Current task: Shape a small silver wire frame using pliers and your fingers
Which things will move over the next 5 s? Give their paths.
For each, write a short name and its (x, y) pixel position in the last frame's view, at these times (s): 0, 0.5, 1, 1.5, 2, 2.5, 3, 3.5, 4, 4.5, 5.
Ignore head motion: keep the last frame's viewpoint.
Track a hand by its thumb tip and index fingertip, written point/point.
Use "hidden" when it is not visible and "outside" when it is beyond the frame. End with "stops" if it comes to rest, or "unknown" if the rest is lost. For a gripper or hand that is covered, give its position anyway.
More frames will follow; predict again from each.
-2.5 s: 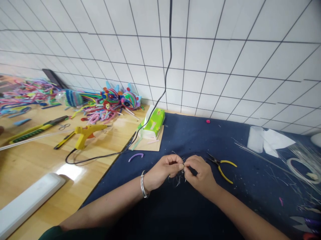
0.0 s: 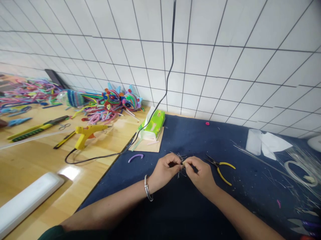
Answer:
small silver wire frame: (182, 167) (182, 167) (182, 166) (182, 166) (182, 167) (182, 166) (183, 173) (182, 173) (183, 173) (182, 167) (183, 162)

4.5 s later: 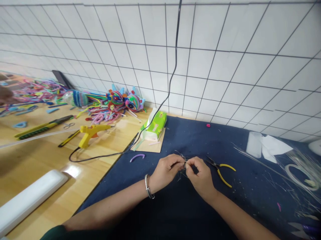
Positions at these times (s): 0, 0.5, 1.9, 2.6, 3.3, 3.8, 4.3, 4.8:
small silver wire frame: (183, 167) (184, 163) (177, 182) (186, 179) (177, 179) (176, 176) (177, 166) (177, 165)
left hand: (183, 164)/(186, 166) (181, 165)/(184, 168) (164, 150)/(167, 150) (183, 168)/(185, 161) (182, 166)/(182, 168) (181, 163)/(180, 166) (176, 153)/(176, 155) (175, 152)/(177, 153)
right hand: (189, 166)/(188, 169) (190, 166)/(187, 169) (183, 170)/(181, 172) (189, 164)/(186, 164) (189, 169)/(188, 172) (203, 157)/(204, 161) (199, 170)/(199, 169) (199, 169)/(197, 170)

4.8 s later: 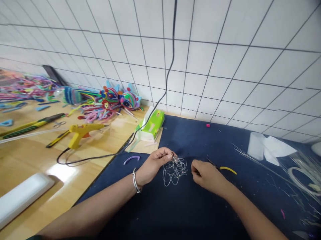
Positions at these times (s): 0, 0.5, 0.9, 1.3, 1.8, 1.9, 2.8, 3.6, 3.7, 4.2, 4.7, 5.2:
small silver wire frame: (174, 170) (173, 177) (173, 176) (175, 173) (176, 174) (175, 175) (182, 166) (182, 165) (182, 166) (181, 163) stops
left hand: (172, 155)/(174, 157) (173, 163)/(174, 164) (173, 161)/(175, 160) (174, 159)/(176, 159) (175, 160)/(177, 158) (175, 160)/(175, 154) (174, 169)/(176, 170) (174, 162)/(174, 164) (173, 161)/(174, 163) stops
right hand: (198, 173)/(196, 175) (193, 170)/(187, 166) (186, 177)/(186, 173) (187, 177)/(189, 175) (190, 173)/(192, 178) (191, 171)/(193, 177) (194, 166)/(195, 173) (195, 165)/(196, 171) (195, 164)/(196, 170) (194, 163)/(195, 168) (194, 163)/(196, 169) (195, 165)/(193, 164)

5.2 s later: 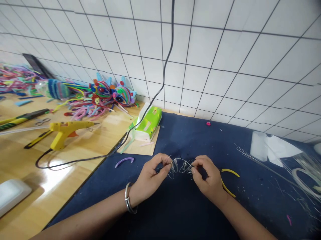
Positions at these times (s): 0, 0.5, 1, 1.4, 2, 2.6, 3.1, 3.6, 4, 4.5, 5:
small silver wire frame: (181, 167) (181, 167) (178, 174) (177, 175) (175, 172) (178, 166) (179, 163) (179, 163) (178, 164) (175, 168) (175, 169)
right hand: (196, 169)/(194, 169) (194, 172)/(192, 166) (195, 169)/(190, 167) (193, 172)/(184, 172) (182, 181)/(182, 177) (188, 176)/(186, 179) (192, 167)/(193, 172) (192, 167)/(193, 171) (190, 168)/(191, 172) (185, 176)/(187, 179) (185, 178)/(187, 182)

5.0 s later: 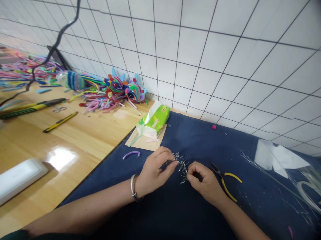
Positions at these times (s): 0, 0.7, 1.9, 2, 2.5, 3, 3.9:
right hand: (191, 176)/(192, 180) (194, 174)/(191, 177) (195, 172)/(192, 174) (195, 171)/(193, 173) (199, 166)/(199, 169) (200, 164)/(198, 165) (200, 165)/(196, 165)

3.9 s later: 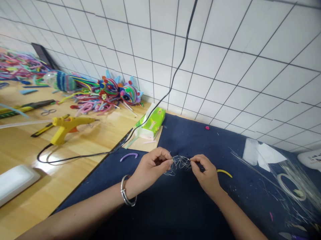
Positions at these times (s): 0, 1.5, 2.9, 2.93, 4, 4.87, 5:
left hand: (171, 161)/(170, 161) (173, 166)/(171, 169) (179, 173)/(180, 175) (179, 172)/(180, 174) (169, 153)/(171, 158) stops
right hand: (194, 163)/(191, 163) (188, 167)/(184, 172) (185, 176)/(183, 174) (185, 176)/(183, 174) (192, 172)/(189, 172) (193, 170)/(191, 171) (193, 170)/(191, 170)

